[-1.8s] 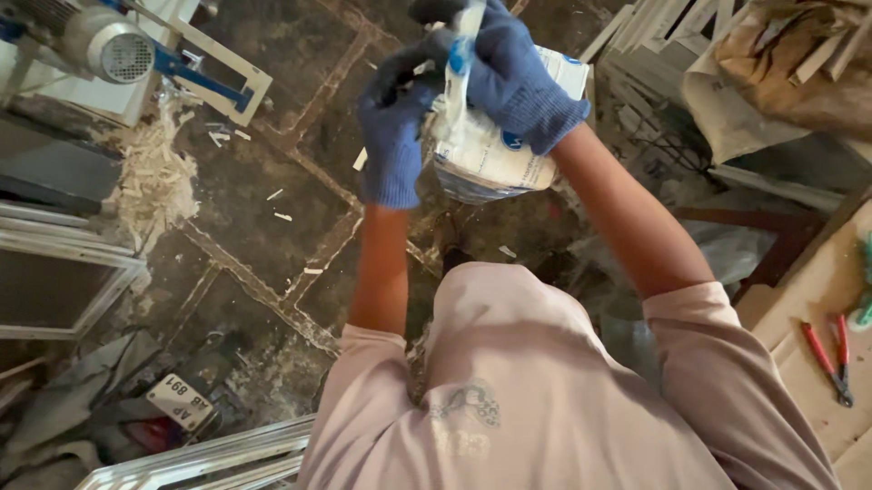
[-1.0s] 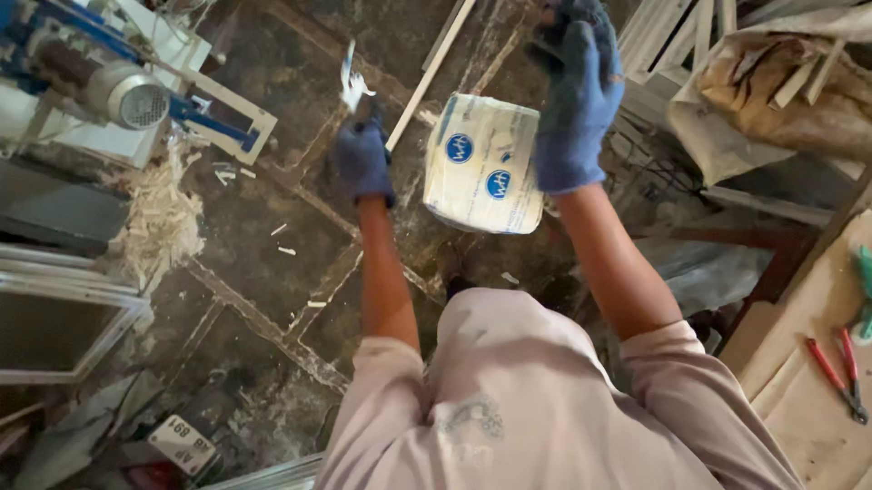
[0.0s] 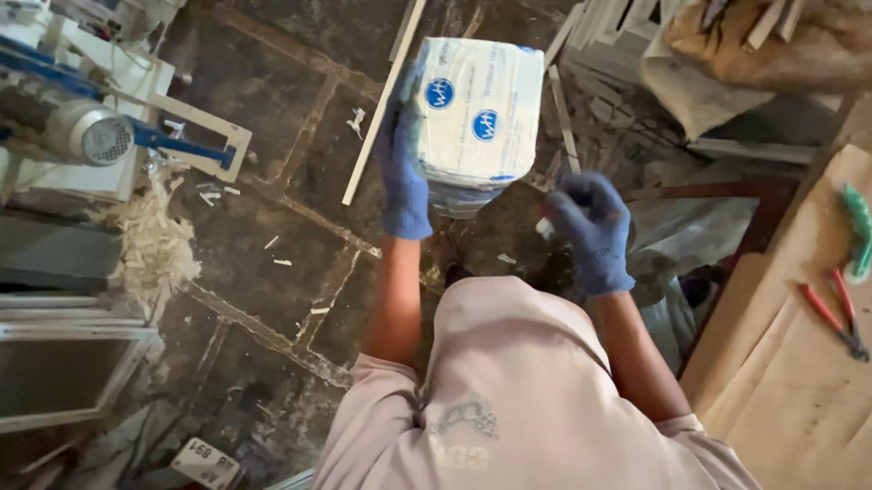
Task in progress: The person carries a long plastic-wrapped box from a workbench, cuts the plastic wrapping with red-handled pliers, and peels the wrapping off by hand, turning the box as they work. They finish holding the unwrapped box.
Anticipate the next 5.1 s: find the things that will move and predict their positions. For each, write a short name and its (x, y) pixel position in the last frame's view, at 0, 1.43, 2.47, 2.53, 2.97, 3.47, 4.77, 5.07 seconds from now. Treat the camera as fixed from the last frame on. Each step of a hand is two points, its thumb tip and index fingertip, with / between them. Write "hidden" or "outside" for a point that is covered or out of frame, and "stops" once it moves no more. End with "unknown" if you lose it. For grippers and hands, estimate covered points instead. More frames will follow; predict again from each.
long white and blue box: (474, 120) (548, 83) (629, 88) (637, 85) (693, 80) (639, 89) (601, 81) (601, 81)
right hand: (558, 195)/(565, 186) (540, 160)/(576, 145) (664, 136)/(692, 130) (665, 139)/(697, 134) (744, 117)/(798, 93) (718, 104)/(732, 87) (634, 114)/(652, 99) (639, 112)/(655, 95)

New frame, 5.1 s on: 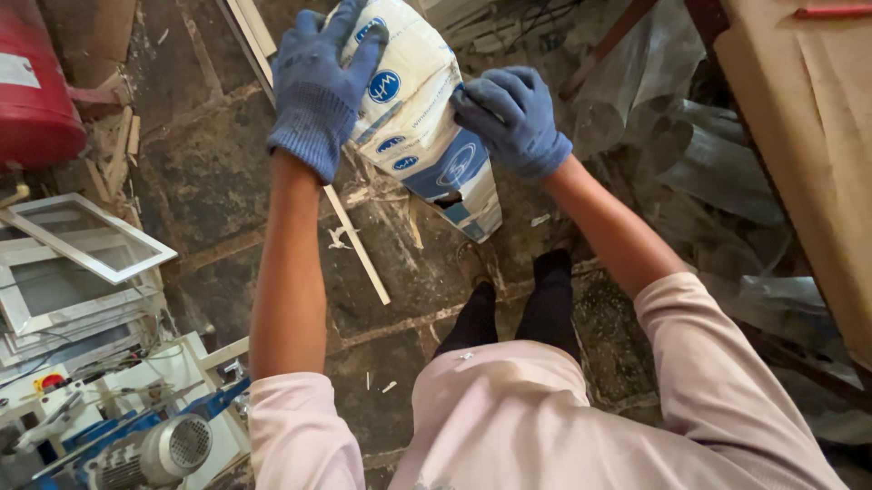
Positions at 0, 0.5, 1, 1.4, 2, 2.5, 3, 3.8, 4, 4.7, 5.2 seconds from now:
long white and blue box: (416, 122) (414, 117) (409, 119) (402, 109) (400, 110) (411, 113) (411, 109) (417, 113) (413, 117) (404, 111) (389, 97)
left hand: (381, 38)/outside (371, 30)/outside (366, 40)/outside (364, 44)/outside (363, 47)/outside (371, 46)/outside (373, 45)/outside (377, 51)/outside (375, 56)/(349, 3) (413, 16)/outside outside
right hand: (460, 116)/(454, 102) (460, 107)/(456, 101) (491, 127)/(481, 113) (501, 148)/(471, 138) (481, 147)/(466, 125) (459, 119)/(455, 101) (463, 100)/(455, 102) (476, 125)/(472, 114) (460, 113)/(450, 116) (436, 126)/(447, 107) (430, 121)/(418, 96)

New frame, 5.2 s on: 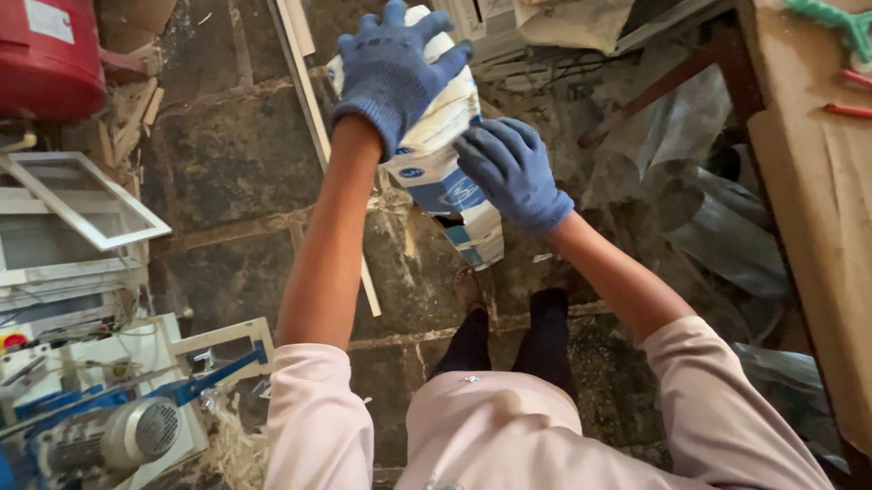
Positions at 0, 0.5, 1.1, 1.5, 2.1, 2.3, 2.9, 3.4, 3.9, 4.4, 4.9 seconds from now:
long white and blue box: (436, 143) (416, 153) (416, 126) (415, 136) (415, 176) (407, 180) (389, 174) (420, 178) (440, 248) (424, 305) (377, 315)
long white wrapping strip: hidden hidden hidden (414, 114) (415, 149) (415, 160) (415, 193) (476, 232) (580, 264) (566, 260) (557, 317)
left hand: (461, 56)/(440, 20) (474, 101)/(462, 53) (464, 53)/(448, 2) (441, 64)/outside (437, 131)/(399, 63) (424, 120)/(387, 63) (386, 112)/(366, 63) (427, 71)/(376, 59) (477, 195)/(464, 150) (419, 278)/(391, 255) (423, 331)/(398, 325)
right hand: (467, 169)/(463, 148) (428, 173)/(443, 156) (427, 155)/(430, 116) (399, 150)/(418, 138) (412, 206)/(421, 186) (393, 207)/(411, 199) (436, 224)/(439, 233) (472, 307)/(488, 309) (663, 322)/(682, 323) (696, 284)/(696, 259) (684, 324)/(693, 321)

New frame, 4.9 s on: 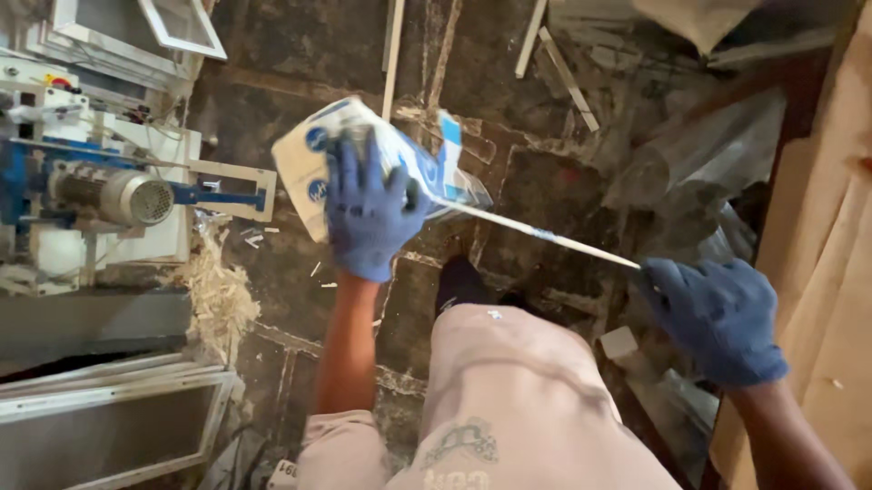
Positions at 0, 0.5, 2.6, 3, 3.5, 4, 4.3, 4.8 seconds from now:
long white and blue box: (381, 166) (400, 119) (416, 130) (415, 148) (426, 138) (408, 116) (446, 116) (505, 137)
long white wrapping strip: (538, 233) (506, 240) (571, 274) (472, 154) (378, 82) (337, 98) (319, 105) (327, 134)
left hand: (415, 180)/(396, 166) (402, 31)/outside (430, 59)/(427, 42) (473, 159)/(487, 108) (356, 18)/(368, 28) (323, 11)/(323, 11) (299, 74)/(283, 82) (476, 206)/(459, 146)
right hand: (647, 282)/(657, 281) (579, 355)/(589, 350) (608, 251)/(636, 216) (609, 157)/(585, 101) (634, 169)/(609, 159) (386, 131)/(390, 65) (442, 112)/(448, 52) (545, 64)/(556, 50)

